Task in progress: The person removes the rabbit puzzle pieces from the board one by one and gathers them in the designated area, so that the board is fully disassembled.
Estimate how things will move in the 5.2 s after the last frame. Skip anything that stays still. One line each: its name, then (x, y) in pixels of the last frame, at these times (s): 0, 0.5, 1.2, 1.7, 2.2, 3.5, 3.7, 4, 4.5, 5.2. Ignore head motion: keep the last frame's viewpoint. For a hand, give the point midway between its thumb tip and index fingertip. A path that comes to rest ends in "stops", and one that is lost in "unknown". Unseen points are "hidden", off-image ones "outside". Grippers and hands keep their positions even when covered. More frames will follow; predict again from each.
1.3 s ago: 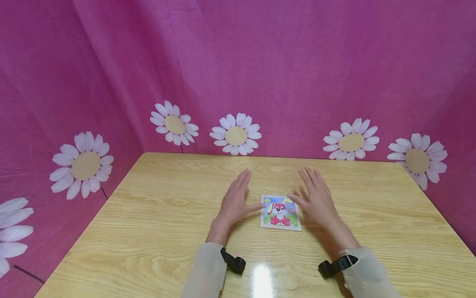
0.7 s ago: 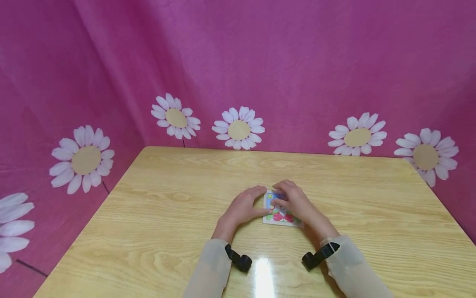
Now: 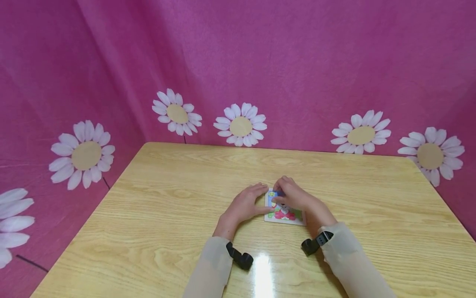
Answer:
blue puzzle piece with yellow sun: (271, 195) (272, 194) (272, 194) (273, 193) (277, 193) (308, 194) (312, 195) stops
right hand: (275, 193) (275, 193) (275, 191) (276, 189) (281, 189) (312, 191) (315, 191) (318, 192) (318, 192) (311, 192)

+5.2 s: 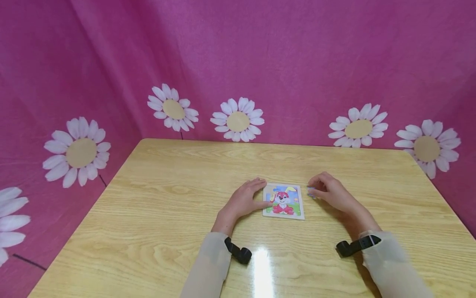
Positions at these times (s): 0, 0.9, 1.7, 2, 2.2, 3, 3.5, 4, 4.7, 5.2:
right hand: (309, 187) (286, 189) (286, 188) (286, 189) (286, 188) (285, 189) (283, 188) stops

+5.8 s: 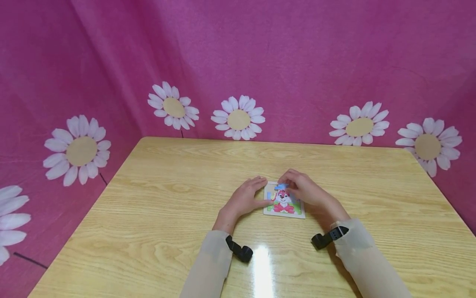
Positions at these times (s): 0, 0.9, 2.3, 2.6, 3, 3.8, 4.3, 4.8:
blue and red puzzle piece: (282, 188) (291, 187) (329, 190) (330, 190) (330, 190) hidden hidden (334, 190)
right hand: (283, 185) (292, 182) (329, 184) (331, 185) (331, 184) (306, 185) (295, 189) (294, 189)

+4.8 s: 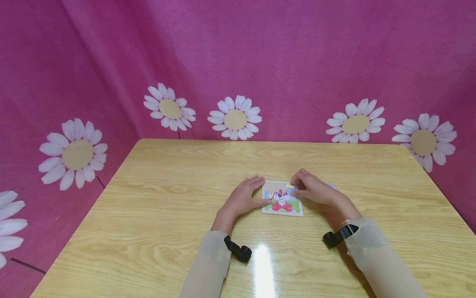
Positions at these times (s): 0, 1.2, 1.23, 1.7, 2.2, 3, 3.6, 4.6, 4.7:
blue puzzle piece with pale yellow patch: (291, 187) (291, 187) (291, 188) (293, 187) (305, 187) (327, 187) (343, 189) (347, 189) (347, 189)
right hand: (292, 187) (294, 185) (294, 184) (296, 182) (308, 181) (329, 183) (344, 183) stops

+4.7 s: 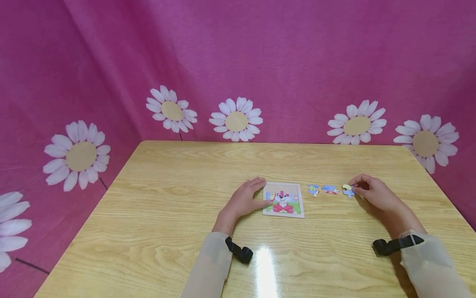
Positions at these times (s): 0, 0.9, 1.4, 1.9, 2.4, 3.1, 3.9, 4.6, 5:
blue puzzle piece with rabbit ear: (269, 196) (269, 196) (269, 196) (269, 196) (270, 196) (270, 195) (285, 194) (304, 196) (314, 197)
right hand: (348, 184) (319, 185) (287, 189) (276, 195) (277, 194) (277, 192) (292, 191) (310, 192) (319, 194)

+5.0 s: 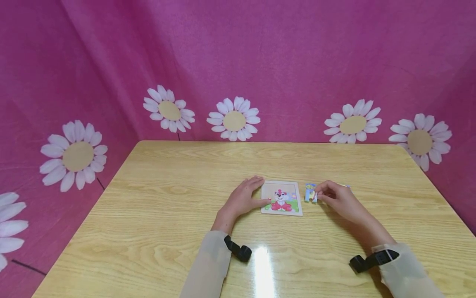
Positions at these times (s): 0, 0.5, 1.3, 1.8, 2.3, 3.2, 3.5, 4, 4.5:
rabbit face puzzle piece: (280, 195) (280, 195) (280, 195) (280, 195) (280, 195) (279, 194) (280, 194) (283, 194) (300, 196)
right hand: (316, 192) (317, 195) (313, 194) (292, 193) (281, 193) (282, 192) (282, 191) (286, 189) (303, 191)

